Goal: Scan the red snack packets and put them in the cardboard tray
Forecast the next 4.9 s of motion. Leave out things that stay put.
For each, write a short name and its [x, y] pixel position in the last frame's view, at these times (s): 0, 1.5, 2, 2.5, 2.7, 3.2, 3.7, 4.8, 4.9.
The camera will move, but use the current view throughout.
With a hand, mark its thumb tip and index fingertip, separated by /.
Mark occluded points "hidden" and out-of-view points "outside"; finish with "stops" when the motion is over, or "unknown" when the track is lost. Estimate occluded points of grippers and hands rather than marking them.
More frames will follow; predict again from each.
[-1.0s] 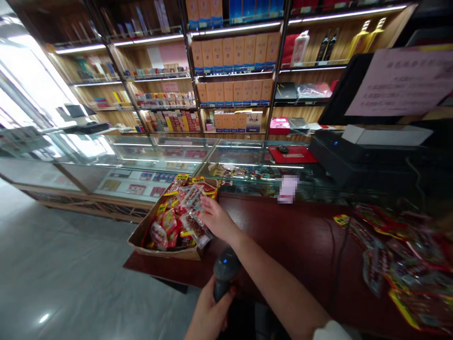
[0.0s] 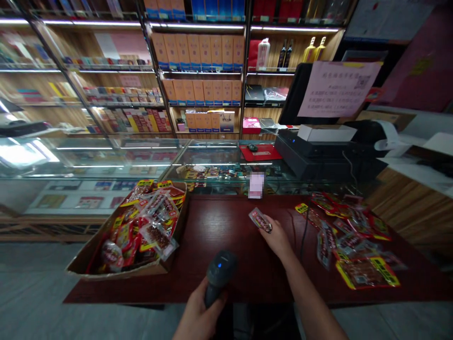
black handheld barcode scanner: [221, 271] [208, 271] [210, 266] [213, 264] [201, 274] [181, 288] [212, 250] [209, 239] [211, 240]
narrow clear snack stick packet: [260, 220] [247, 234] [243, 236] [244, 236] [222, 225] [119, 242] stops
yellow-edged spicy strip packet: [312, 216] [312, 216] [312, 216] [312, 216] [312, 216] [312, 216] [303, 213] [257, 224] [259, 225]
left hand: [231, 292]/[225, 288] [217, 291]/[213, 291] [217, 286]/[214, 286] [218, 285]/[216, 283] [207, 296]/[204, 295] [194, 300]/[190, 303] [219, 271]/[215, 264] [216, 253]/[216, 250] [216, 254]/[217, 249]
right hand: [261, 229]/[261, 216] [240, 237]/[238, 229] [237, 240]/[237, 228] [240, 239]/[240, 235] [221, 230]/[223, 219] [133, 228]/[139, 205] [293, 222]/[305, 215] [258, 231]/[260, 213] [258, 232]/[261, 213]

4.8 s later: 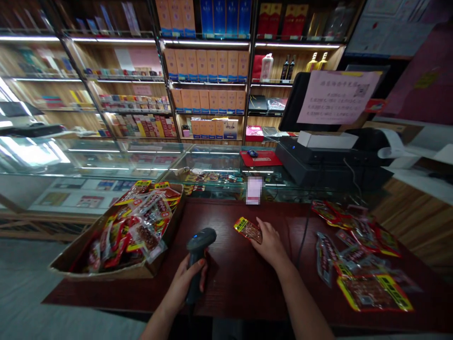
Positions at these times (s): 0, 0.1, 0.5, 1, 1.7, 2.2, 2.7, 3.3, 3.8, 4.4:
black handheld barcode scanner: [200, 244] [202, 244] [202, 244] [203, 246] [200, 246] [206, 247] [210, 286] [216, 272] [216, 270] [176, 280]
yellow-edged spicy strip packet: [250, 230] [252, 231] [254, 226] [261, 243] [259, 235] [258, 242] [248, 243] [243, 240] [240, 242] [130, 221]
left hand: [205, 259]/[207, 256] [205, 259]/[208, 255] [206, 261]/[209, 254] [206, 263]/[210, 256] [204, 258]/[205, 258] [216, 263]/[210, 269] [218, 312]/[214, 293] [218, 296]/[220, 279] [218, 295]/[223, 277] [181, 300]/[184, 288]
right hand: [254, 239]/[257, 220] [254, 240]/[258, 220] [260, 232]/[257, 221] [262, 233]/[262, 231] [253, 238]/[254, 221] [252, 248]/[252, 220] [250, 248]/[242, 226] [249, 248]/[242, 225] [247, 248]/[242, 226] [147, 223]/[147, 202]

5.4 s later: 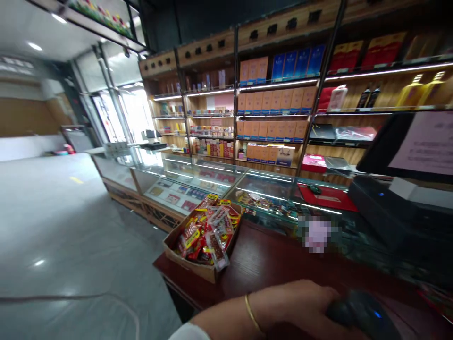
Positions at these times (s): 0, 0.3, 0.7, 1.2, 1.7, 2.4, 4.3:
black handheld barcode scanner: [362, 316] [315, 326] [286, 313] [255, 299] [248, 292] [245, 290] [255, 296]
narrow clear snack stick packet: hidden hidden hidden [279, 291] [285, 282] [285, 279] hidden
narrow clear snack stick packet: outside outside outside outside outside outside [288, 291]
left hand: outside/[336, 331] outside unknown

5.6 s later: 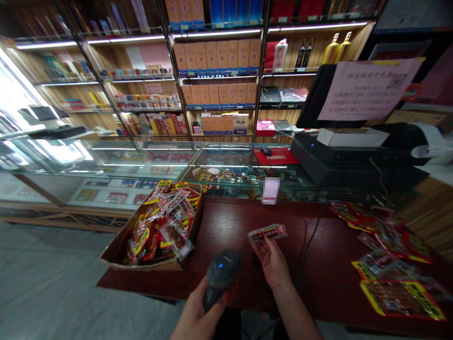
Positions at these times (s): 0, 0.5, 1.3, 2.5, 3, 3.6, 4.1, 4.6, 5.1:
narrow clear snack stick packet: [268, 233] [264, 236] [251, 241] [169, 245] stops
small red snack packet: hidden hidden hidden hidden [315, 215] [297, 232] [275, 242] [261, 230] [254, 229]
small red snack packet: hidden hidden hidden hidden [337, 211] [310, 218] stops
right hand: [265, 237]/[265, 237] [261, 239]/[259, 239] [247, 244]/[248, 243] [324, 215]/[345, 213] [314, 217]/[321, 213] [299, 236]/[304, 230] [276, 246]/[285, 235] [268, 231]/[269, 222] [259, 229]/[261, 220]

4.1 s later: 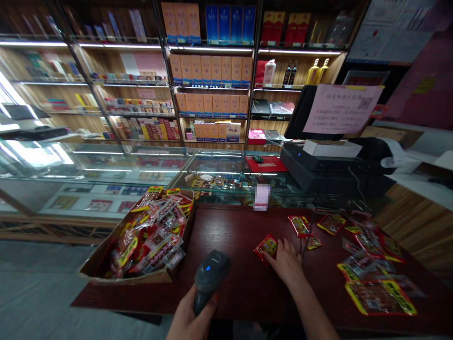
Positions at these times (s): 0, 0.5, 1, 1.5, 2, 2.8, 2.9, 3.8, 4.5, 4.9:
black handheld barcode scanner: [212, 272] [217, 276] [222, 281] [201, 281] [207, 278] [216, 274] [216, 275] [220, 284] [206, 283] [197, 288]
small red snack packet: [267, 248] [254, 237] [246, 236] [203, 221] [150, 240] [150, 240] [150, 240] [150, 240] [150, 240] hidden
small red snack packet: [299, 225] [299, 225] [299, 225] [299, 225] [299, 225] [250, 229] [248, 230] [246, 235] [216, 230] [150, 240]
right hand: [268, 252]/[276, 241] [260, 237]/[261, 228] [252, 235]/[254, 226] [206, 218]/[209, 205] [264, 223]/[270, 215] [257, 237]/[258, 232] [249, 243]/[252, 237] [249, 240]/[245, 238] [222, 233]/[225, 219] [167, 237]/[167, 221]

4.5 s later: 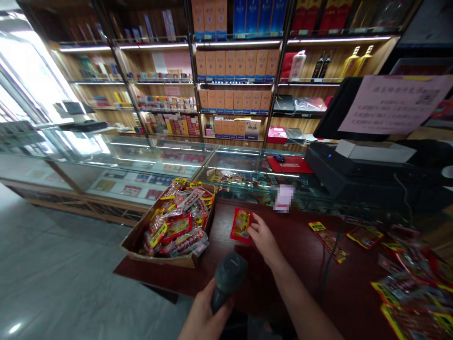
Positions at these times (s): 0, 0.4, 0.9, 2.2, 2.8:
black handheld barcode scanner: [230, 274] [221, 276] [223, 272] [239, 273] [242, 274]
small red snack packet: [242, 225] [184, 225] stops
yellow-edged spicy strip packet: [328, 242] [328, 242] [328, 242] [285, 251] [281, 252]
left hand: [233, 298]/[238, 282] [226, 298]/[228, 290] [234, 291]/[230, 290] [246, 295]/[245, 289] [243, 300]/[247, 290]
right hand: [244, 228]/[247, 215] [193, 225]/[193, 210] [243, 212]/[241, 205] [287, 245]/[279, 243] [276, 248]/[277, 229]

